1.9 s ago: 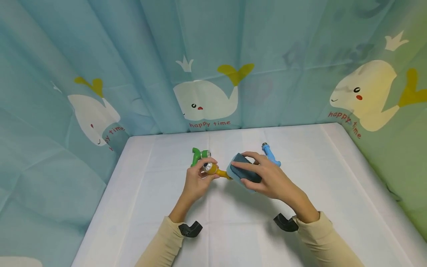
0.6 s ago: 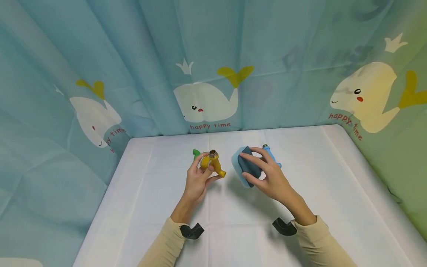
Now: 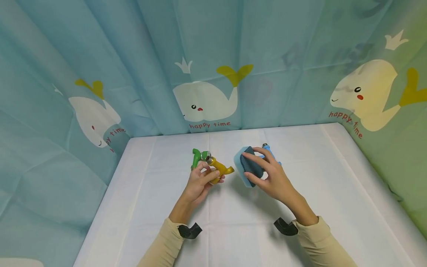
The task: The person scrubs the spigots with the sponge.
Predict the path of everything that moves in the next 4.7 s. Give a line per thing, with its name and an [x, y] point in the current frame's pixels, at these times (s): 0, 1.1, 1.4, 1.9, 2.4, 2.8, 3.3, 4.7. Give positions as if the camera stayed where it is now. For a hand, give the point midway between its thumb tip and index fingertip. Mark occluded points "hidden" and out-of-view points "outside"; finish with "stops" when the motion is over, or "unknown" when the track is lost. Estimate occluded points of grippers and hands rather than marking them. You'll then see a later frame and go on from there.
blue sponge with dark handle: [249, 166] [249, 167] [248, 169] [243, 173] [236, 170] [236, 173] [240, 166] [242, 162]
yellow spigot: [220, 168] [221, 173] [219, 173] [219, 174] [219, 175] [219, 177] [225, 181] [224, 174]
left hand: [215, 172] [222, 167] [219, 168] [223, 172] [226, 173] [228, 176] [231, 180] [226, 176]
right hand: [245, 166] [245, 168] [244, 169] [238, 174] [231, 179] [232, 181] [235, 176] [236, 169]

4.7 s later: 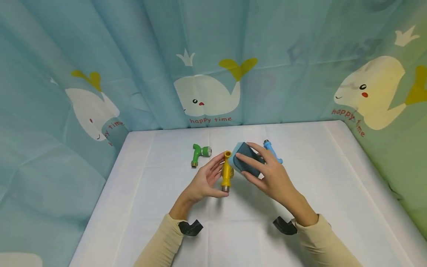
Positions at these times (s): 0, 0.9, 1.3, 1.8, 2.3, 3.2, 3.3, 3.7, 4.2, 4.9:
blue sponge with dark handle: [245, 159] [242, 160] [259, 156] [274, 159] [277, 162] [276, 164] [275, 164] [275, 166] [271, 166] [232, 166]
yellow spigot: [227, 171] [219, 178] [221, 167] [231, 155] [234, 154] [235, 149] stops
green spigot: [199, 153] [199, 153] [199, 153] [199, 153] [199, 153] [199, 151] [199, 151] [200, 151] [200, 152] [217, 165]
left hand: [227, 173] [228, 174] [230, 167] [238, 154] [240, 154] [201, 144] [200, 146] [204, 154] [201, 151] [218, 165]
right hand: [238, 167] [239, 164] [255, 156] [273, 153] [277, 157] [275, 159] [275, 159] [275, 161] [270, 161] [231, 163]

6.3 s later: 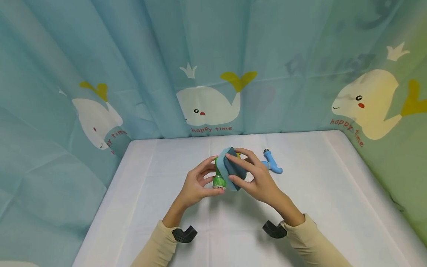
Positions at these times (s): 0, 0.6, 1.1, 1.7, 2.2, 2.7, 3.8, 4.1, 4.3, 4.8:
blue sponge with dark handle: [231, 168] [234, 170] [232, 170] [236, 173] [238, 175] [241, 176] [231, 171] [234, 175] [232, 170] [229, 171]
green spigot: [218, 174] [213, 169] [212, 167] [216, 175] [218, 177] [216, 175] [217, 171] stops
left hand: [220, 174] [213, 169] [211, 166] [216, 174] [218, 178] [216, 176] [218, 171] stops

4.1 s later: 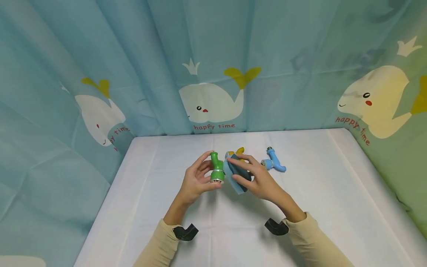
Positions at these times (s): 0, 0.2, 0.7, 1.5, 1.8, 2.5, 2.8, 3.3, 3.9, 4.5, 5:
green spigot: [217, 168] [218, 169] [217, 170] [220, 174] [211, 180] [214, 172] [214, 171] [213, 168] [214, 171] [216, 173] [220, 178]
left hand: [217, 167] [218, 168] [218, 167] [216, 165] [212, 163] [210, 163] [209, 163] [207, 163] [209, 165] [220, 173] [216, 171]
right hand: [231, 168] [231, 166] [228, 167] [229, 172] [238, 170] [241, 168] [234, 167] [234, 168] [234, 168] [232, 175] [234, 175]

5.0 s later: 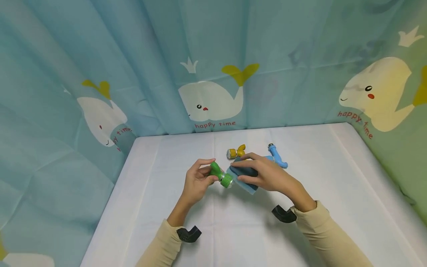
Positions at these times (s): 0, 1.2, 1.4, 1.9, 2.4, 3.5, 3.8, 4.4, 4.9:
blue sponge with dark handle: [242, 175] [237, 164] [235, 165] [241, 161] [248, 161] [235, 163] [238, 163] [233, 164] [237, 165]
green spigot: [220, 175] [211, 165] [212, 165] [218, 165] [221, 167] [222, 173] [221, 171] [221, 172] [218, 169]
left hand: [217, 169] [206, 159] [208, 159] [210, 160] [215, 162] [221, 169] [219, 170] [219, 170] [216, 170]
right hand: [234, 172] [230, 165] [229, 165] [236, 162] [243, 160] [229, 172] [230, 170] [227, 165] [229, 167]

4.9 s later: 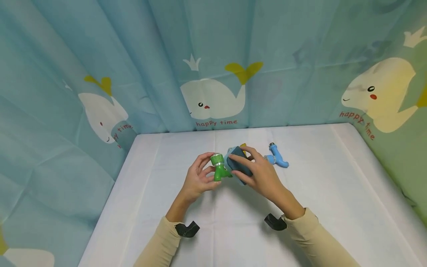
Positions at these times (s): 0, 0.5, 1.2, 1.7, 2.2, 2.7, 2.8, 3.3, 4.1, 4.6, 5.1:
green spigot: [220, 168] [218, 167] [224, 173] [221, 171] [217, 162] [215, 161] [214, 159] [213, 158] [212, 160] [212, 159] [220, 173]
left hand: [217, 169] [216, 169] [222, 174] [218, 171] [216, 163] [213, 163] [214, 161] [214, 159] [208, 157] [213, 159] [219, 165]

